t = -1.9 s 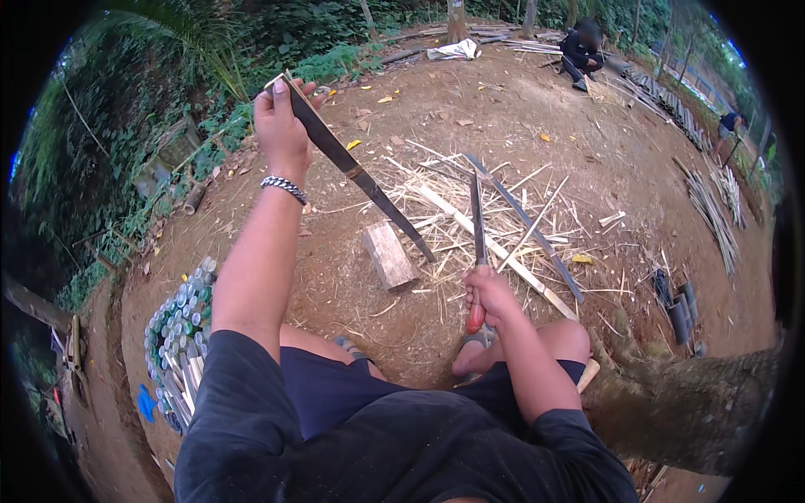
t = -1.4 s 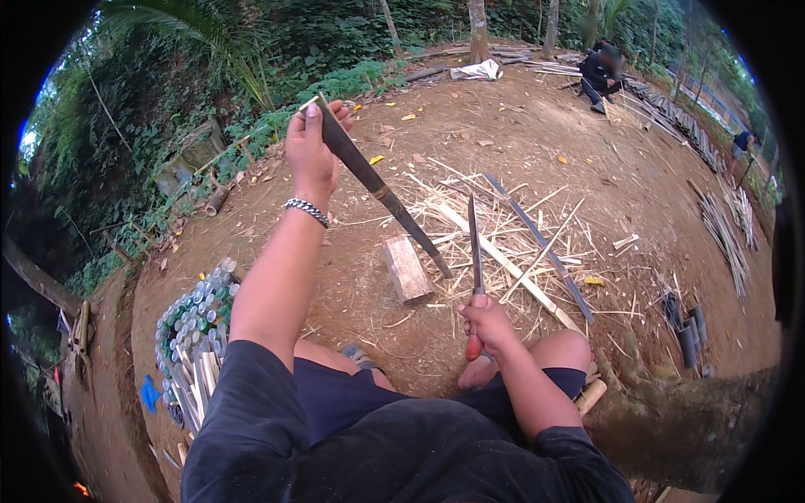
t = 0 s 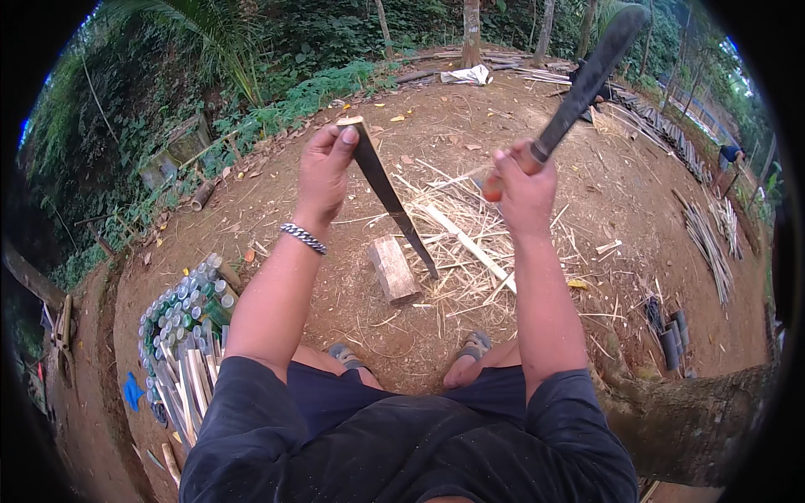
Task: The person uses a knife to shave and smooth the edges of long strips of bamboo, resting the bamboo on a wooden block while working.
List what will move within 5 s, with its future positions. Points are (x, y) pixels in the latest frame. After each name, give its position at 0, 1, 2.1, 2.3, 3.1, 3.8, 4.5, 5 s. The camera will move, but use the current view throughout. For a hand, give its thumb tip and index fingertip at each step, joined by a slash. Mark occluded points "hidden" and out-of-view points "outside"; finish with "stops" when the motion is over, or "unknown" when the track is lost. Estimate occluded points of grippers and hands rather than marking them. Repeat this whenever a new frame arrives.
bamboo strip with dark outer skin: (392, 204) (364, 205) (371, 269) (372, 293) (385, 305) (382, 288) (360, 269) (347, 266)
machete knife with red-brown handle: (569, 111) (548, 233) (361, 266) (335, 295) (387, 288) (391, 285) (396, 273) (421, 278)
left hand: (345, 132)/(354, 130) (271, 124)/(279, 124) (230, 293)/(284, 268) (245, 345)/(296, 311) (268, 371)/(308, 328) (264, 351)/(299, 304) (199, 288)/(247, 270) (188, 218)/(241, 229)
right hand: (497, 156)/(512, 150) (536, 261)/(541, 265) (377, 326)/(382, 320) (385, 338)/(388, 329) (392, 347)/(397, 338) (394, 343)/(397, 338) (407, 305)/(409, 305) (416, 299)/(418, 298)

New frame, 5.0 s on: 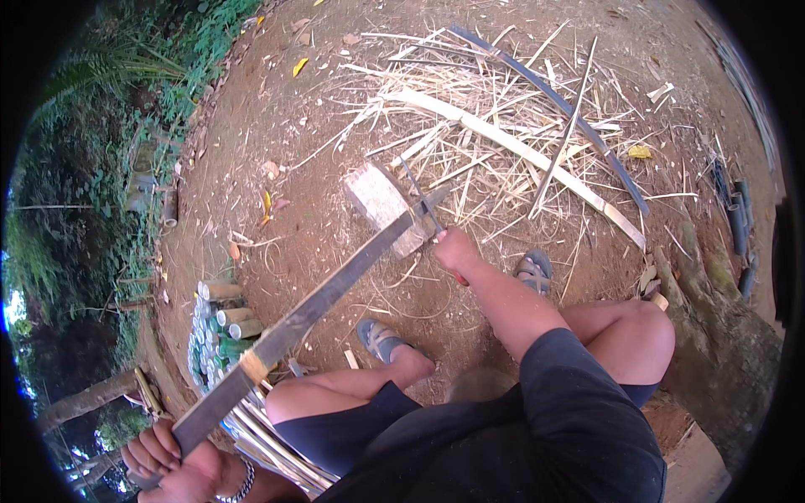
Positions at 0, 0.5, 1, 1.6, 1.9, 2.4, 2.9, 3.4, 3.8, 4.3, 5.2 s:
bamboo strip with dark outer skin: (296, 324) (296, 319) (298, 313) (307, 321) (310, 339) (303, 375) (308, 358) (296, 321) (290, 285) (283, 286) (271, 344)
machete knife with red-brown handle: (428, 211) (401, 217) (406, 223) (441, 215) (478, 215) (338, 260) (378, 242) (346, 256) (427, 217) (456, 209) (340, 256)
left hand: outside/(156, 478) (133, 501)/(147, 470) outside/(145, 472) outside/(157, 493) outside outside/(163, 500) outside/(158, 496) outside/(127, 467) (86, 464)/(101, 435) (81, 433)/(97, 410) (148, 499)/(148, 469)
right hand: (430, 248)/(433, 240) (421, 254)/(424, 247) (430, 261)/(433, 252) (458, 248)/(459, 244) (472, 239)/(478, 241) (403, 309)/(404, 296) (425, 295)/(425, 285) (423, 277)/(419, 263) (455, 253)/(457, 248) (481, 234)/(484, 238) (387, 310)/(387, 294)

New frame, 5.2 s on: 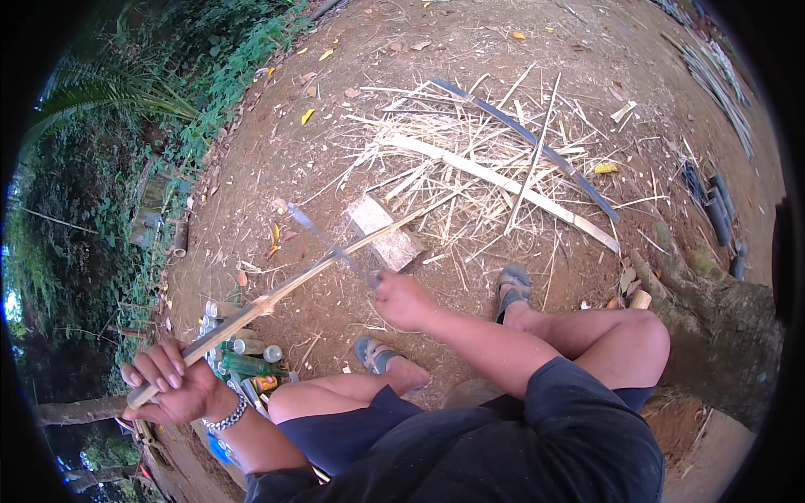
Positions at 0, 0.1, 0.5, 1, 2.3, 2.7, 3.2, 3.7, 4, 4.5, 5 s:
bamboo strip with dark outer skin: (287, 289) (290, 293) (295, 295) (302, 271) (291, 261) (273, 252) (282, 289) (295, 273) (297, 261) (287, 241) (283, 244)
machete knife with red-brown handle: (343, 255) (304, 277) (299, 283) (391, 241) (437, 231) (441, 230) (301, 272) (367, 236) (396, 225) (384, 226) (337, 253)
left hand: (130, 420)/(143, 384) (140, 435)/(158, 398) (147, 446)/(169, 409) (133, 436)/(155, 397) (85, 377)/(112, 342) (99, 352)/(109, 311) (142, 427)/(168, 383) (140, 421)/(169, 380) (129, 412)/(160, 376) (88, 341)/(119, 325) (67, 305)/(103, 296)
right hand: (381, 301)/(382, 291) (365, 317)/(364, 304) (368, 317)/(369, 304) (401, 287)/(402, 276) (455, 257)/(457, 258) (440, 261)/(445, 262) (366, 300)/(366, 289) (394, 279)/(393, 274) (403, 267)/(402, 262) (404, 257)/(401, 249) (402, 250)/(399, 250)

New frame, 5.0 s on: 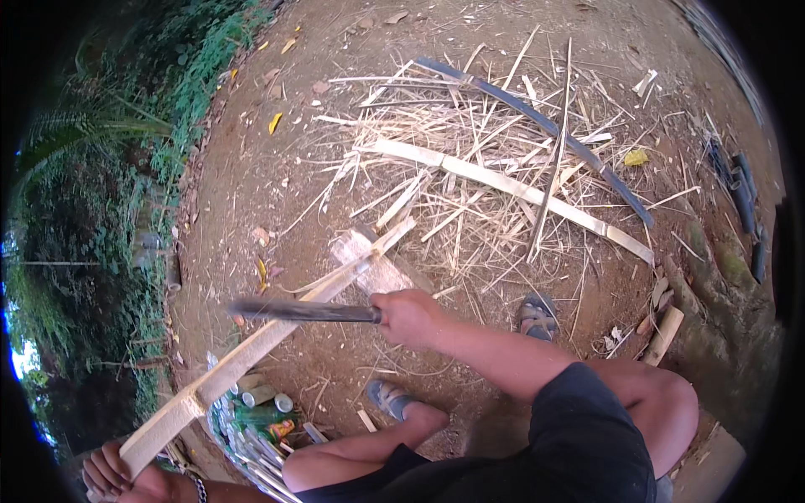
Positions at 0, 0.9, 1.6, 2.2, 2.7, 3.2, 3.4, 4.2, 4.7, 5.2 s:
bamboo strip with dark outer skin: (254, 348) (265, 387) (270, 363) (262, 357) (278, 371) (268, 351) (249, 363) (277, 463) (275, 465) (270, 413)
machete knife with red-brown handle: (327, 313) (302, 351) (351, 294) (444, 246) (437, 254) (444, 245) (439, 252) (347, 339) (322, 372) (421, 278)
right hand: (405, 301)/(401, 297) (374, 362)/(370, 342) (413, 305)/(410, 297) (461, 280)/(463, 280) (455, 284)/(453, 278) (454, 277)/(460, 283) (448, 288)/(454, 290) (399, 385)/(398, 372) (389, 400)/(382, 383) (439, 318)/(438, 312)

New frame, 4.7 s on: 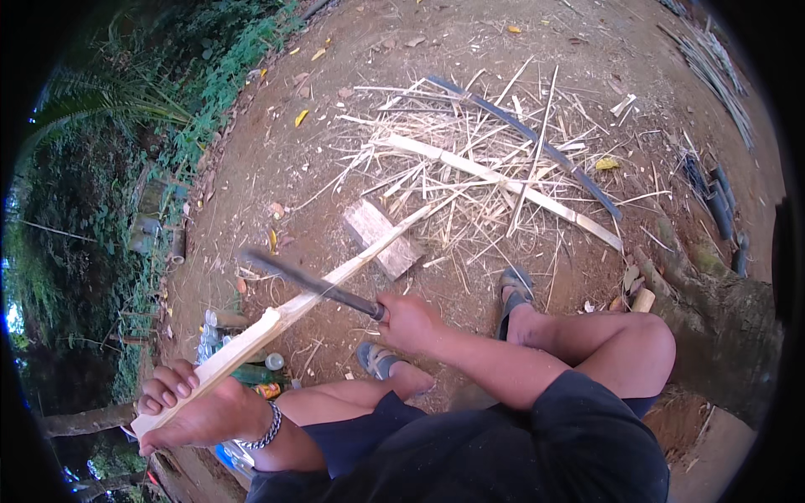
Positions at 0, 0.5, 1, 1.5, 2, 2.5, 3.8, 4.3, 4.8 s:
bamboo strip with dark outer skin: (289, 313) (289, 288) (284, 285) (279, 283) (277, 272) (284, 281) (281, 274) (282, 296) (296, 287)
machete knife with red-brown handle: (330, 290) (419, 232) (431, 226) (442, 224) (309, 262) (369, 249) (449, 223) (307, 293) (379, 254)
left hand: (144, 458)/(161, 406) (118, 417)/(142, 375) (96, 385)/(127, 359) (93, 365)/(122, 343) (107, 370)/(131, 349) (113, 395)/(140, 370) (103, 371)/(121, 339) (143, 437)/(151, 384) (142, 427)/(152, 377)
right hand: (385, 321)/(380, 309) (432, 265)/(431, 263) (452, 256)/(451, 254) (452, 256)/(456, 260) (363, 295)/(363, 283) (404, 277)/(406, 273) (458, 248)/(462, 256) (368, 311)/(366, 305) (414, 276)/(411, 271)

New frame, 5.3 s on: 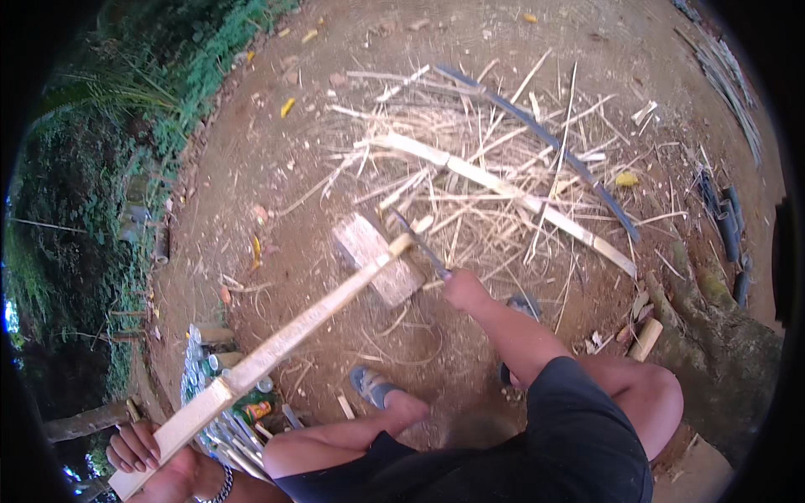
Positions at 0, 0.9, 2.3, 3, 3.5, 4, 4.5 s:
bamboo strip with dark outer skin: (272, 351) (271, 340) (274, 327) (276, 331) (284, 349) (283, 327) (267, 331)
machete knife with red-brown handle: (428, 251) (327, 310) (434, 256) (453, 244) (394, 267) (449, 244) (445, 254)
left hand: outside/(130, 471) (121, 501)/(121, 461) (98, 473)/(109, 440) (104, 487)/(116, 448) outside/(148, 497) (100, 487)/(116, 471) (104, 467)/(120, 437)
right hand: (446, 285)/(449, 282) (389, 326)/(388, 315) (449, 283)/(453, 283) (463, 282)/(467, 285) (428, 303)/(430, 295) (456, 274)/(460, 276) (448, 283)/(449, 285)

